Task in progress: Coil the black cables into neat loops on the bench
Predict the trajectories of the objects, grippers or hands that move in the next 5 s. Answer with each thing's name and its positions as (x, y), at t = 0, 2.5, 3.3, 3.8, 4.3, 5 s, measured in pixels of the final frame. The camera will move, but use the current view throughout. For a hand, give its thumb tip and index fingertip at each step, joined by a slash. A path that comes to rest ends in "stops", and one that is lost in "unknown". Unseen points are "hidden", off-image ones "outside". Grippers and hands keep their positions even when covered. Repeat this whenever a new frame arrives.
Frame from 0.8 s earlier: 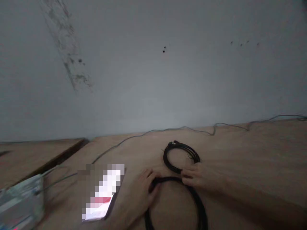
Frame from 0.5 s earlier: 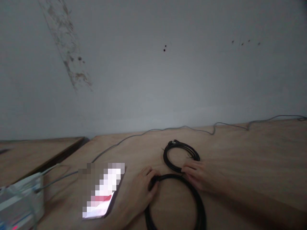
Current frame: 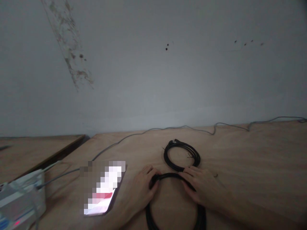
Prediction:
black coiled cable: (175, 204) (173, 202) (172, 205) (171, 207) (170, 206) (169, 204)
left hand: (157, 181)/(162, 177) (155, 168)/(150, 182) (156, 182)/(145, 189) (154, 187)/(146, 191) (161, 183)/(159, 179) (157, 178)/(153, 181)
right hand: (185, 182)/(178, 177) (187, 180)/(185, 179) (188, 192)/(186, 189) (187, 178)/(187, 181) (191, 185)/(184, 181) (204, 169)/(202, 169)

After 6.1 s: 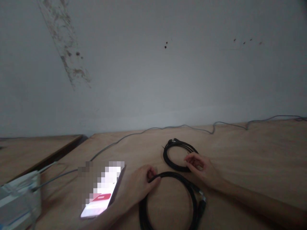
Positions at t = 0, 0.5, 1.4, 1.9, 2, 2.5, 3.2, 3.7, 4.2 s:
right hand: (187, 163)/(185, 163) (187, 163)/(185, 162) (184, 174)/(181, 174) (183, 173)/(181, 175) (182, 173)/(181, 175) (181, 175)/(179, 177) (182, 185)/(174, 184) (180, 182)/(176, 185) (180, 177)/(177, 180)

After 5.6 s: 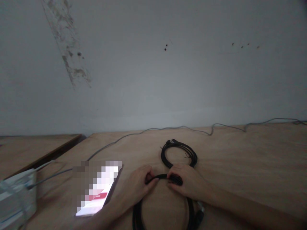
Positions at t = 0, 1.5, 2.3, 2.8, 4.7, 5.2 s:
right hand: (172, 183)/(168, 181) (175, 177)/(172, 179) (175, 181)/(170, 171) (177, 176)/(179, 177) unknown

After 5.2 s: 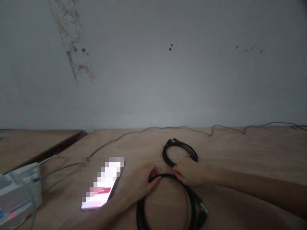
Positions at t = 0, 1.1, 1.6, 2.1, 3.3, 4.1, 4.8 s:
right hand: (177, 174)/(178, 178) (183, 174)/(177, 177) (180, 179)/(177, 178) (175, 174)/(182, 180) (181, 177)/(179, 177) (179, 175)/(180, 180) (185, 189)/(192, 189)

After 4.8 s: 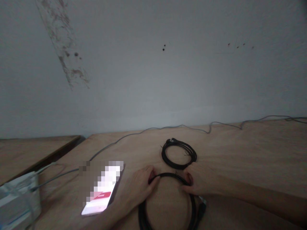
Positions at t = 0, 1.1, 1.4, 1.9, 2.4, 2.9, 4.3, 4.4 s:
black coiled cable: (168, 203) (179, 186) (179, 183) (181, 177) (182, 172) (183, 164) (178, 155) (178, 155)
left hand: (159, 178)/(155, 180) (156, 172)/(155, 181) (153, 171)/(151, 180) (151, 172)/(150, 180) (151, 173)/(150, 180) (151, 173)/(151, 179) (153, 176)/(152, 179) (153, 176)/(152, 179)
right hand: (185, 188)/(193, 188) (173, 170)/(173, 168) (171, 216)/(171, 198) (181, 205)/(177, 198) (173, 189)/(171, 188) (180, 180)/(175, 171) (181, 169)/(180, 164) (182, 170)/(178, 162)

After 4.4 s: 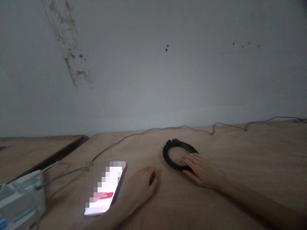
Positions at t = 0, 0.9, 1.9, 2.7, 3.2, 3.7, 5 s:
black coiled cable: (181, 157) (181, 156) (182, 156) (180, 167) (182, 165) (185, 164) (178, 184)
left hand: (155, 177)/(154, 181) (156, 177)/(156, 178) (155, 177)/(156, 176) (157, 172)/(158, 167) (156, 174)/(158, 170) (157, 175)/(158, 171) (160, 180)/(154, 187)
right hand: (185, 172)/(181, 164) (186, 171)/(179, 165) (189, 164)/(184, 164) (182, 190)/(177, 185) (183, 185)/(182, 183) (187, 183)/(179, 180) (192, 158)/(191, 165)

